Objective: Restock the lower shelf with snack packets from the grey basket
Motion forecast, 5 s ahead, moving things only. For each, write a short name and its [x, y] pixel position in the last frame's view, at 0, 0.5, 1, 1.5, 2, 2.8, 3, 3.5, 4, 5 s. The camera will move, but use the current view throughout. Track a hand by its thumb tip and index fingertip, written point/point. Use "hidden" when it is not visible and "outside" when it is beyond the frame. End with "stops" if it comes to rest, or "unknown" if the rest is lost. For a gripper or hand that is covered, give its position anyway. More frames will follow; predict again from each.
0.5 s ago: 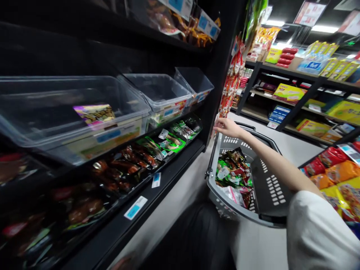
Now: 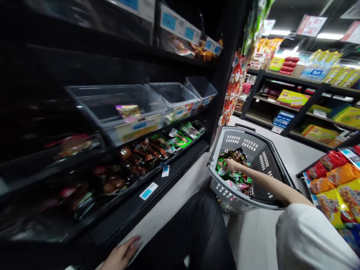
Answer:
green-edged chicken foot packet: hidden [230, 139] [129, 241] [124, 229] [141, 237] [151, 217] [155, 212] [156, 215] [157, 218] [155, 219]
left hand: [142, 244]/[144, 240] [140, 237]/[146, 226] outside/[118, 227] [125, 232]/[140, 222] [149, 253]/[150, 247] [143, 245]/[146, 242] [140, 237]/[144, 235] [140, 236]/[142, 241] [143, 245]/[144, 235] [146, 243]/[147, 231]
right hand: [226, 169]/[223, 165] [237, 139]/[237, 136] [131, 216]/[152, 202] [135, 202]/[136, 199] [130, 223]/[132, 217] [151, 194]/[156, 192] [155, 189]/[160, 188] [155, 190]/[162, 190] [151, 194]/[160, 195] [148, 196]/[156, 197]

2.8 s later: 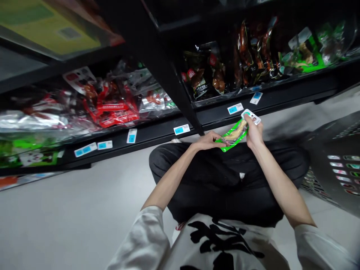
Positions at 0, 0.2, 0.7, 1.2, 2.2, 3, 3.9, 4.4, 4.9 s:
green-edged chicken foot packet: [237, 133] [241, 131] [242, 135] [242, 137] [239, 137] [238, 131] [218, 135] [224, 137] [222, 137]
left hand: [227, 147]/[227, 146] [228, 140]/[228, 141] [229, 140]/[226, 144] [228, 147]/[228, 141] [229, 147]/[230, 140] [227, 137]/[226, 130] [212, 119]/[210, 126] [221, 127]/[218, 121] [221, 128]/[218, 123]
right hand: [246, 113]/[248, 115] [251, 111]/[252, 114] [251, 112]/[253, 117] [247, 113]/[250, 120] [244, 114]/[247, 120] [251, 111]/[250, 116] [225, 145]/[220, 133] [220, 141]/[222, 142] [218, 141]/[221, 142]

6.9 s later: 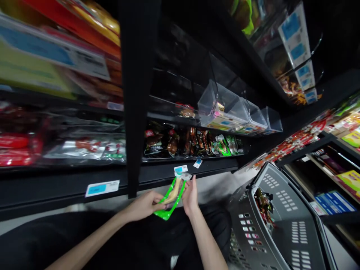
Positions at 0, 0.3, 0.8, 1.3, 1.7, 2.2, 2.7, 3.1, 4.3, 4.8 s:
green-edged chicken foot packet: [174, 195] [174, 184] [226, 159] [223, 144] stops
left hand: [169, 203]/[163, 208] [169, 197]/[168, 199] [158, 206]/[159, 211] [155, 203]/[158, 207] stops
right hand: [193, 176]/[181, 179] [165, 192]/[167, 191] [220, 165]/[223, 165] [224, 144]/[228, 145] [216, 163]/[220, 162] [216, 166]/[218, 166] [209, 167]/[214, 166] [221, 195]/[227, 187] unknown

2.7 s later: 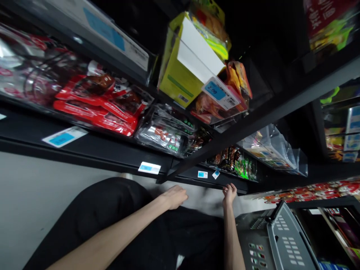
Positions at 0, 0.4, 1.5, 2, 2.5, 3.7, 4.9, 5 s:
green-edged chicken foot packet: hidden hidden hidden hidden [317, 235] [199, 189] [202, 190] [202, 189]
right hand: [228, 184]/[231, 185] [246, 218]/[250, 212] unknown

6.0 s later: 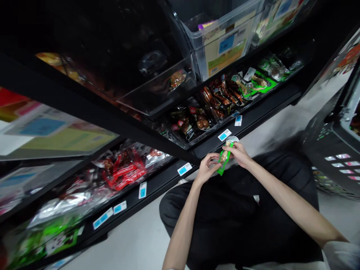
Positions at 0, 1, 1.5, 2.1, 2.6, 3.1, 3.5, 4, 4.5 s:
green-edged chicken foot packet: [226, 156] [220, 154] [220, 153] [219, 157] [220, 163] stops
left hand: [221, 165]/[219, 157] [226, 171]/[221, 156] [225, 170]/[220, 155] [220, 161]/[220, 158] [217, 158]/[216, 157] [211, 155]/[212, 157] [207, 154]/[210, 154] [206, 153]/[206, 152] [206, 152]/[205, 152]
right hand: [222, 147]/[227, 148] [220, 151]/[229, 150] [221, 150]/[230, 150] [219, 151]/[219, 150] [216, 156]/[215, 154] [215, 158]/[217, 161] [213, 159]/[218, 164] [212, 159]/[217, 164] [212, 159]/[214, 161]

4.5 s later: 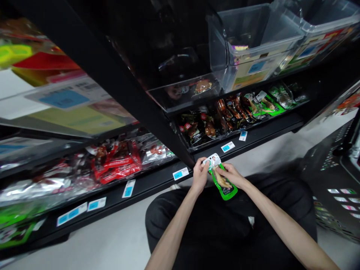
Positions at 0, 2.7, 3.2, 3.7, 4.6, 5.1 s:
green-edged chicken foot packet: [222, 178] [225, 168] [222, 167] [217, 166] [214, 164] [217, 171]
left hand: [210, 161]/[208, 160] [192, 168]/[185, 160] [220, 174]/[218, 172] [217, 173]/[213, 170] [215, 171]/[212, 167] [218, 174]/[216, 169]
right hand: [216, 169]/[216, 172] [224, 160]/[221, 160] [222, 163]/[222, 161] [217, 172]/[218, 163] [215, 179]/[216, 171] [217, 169]/[216, 163]

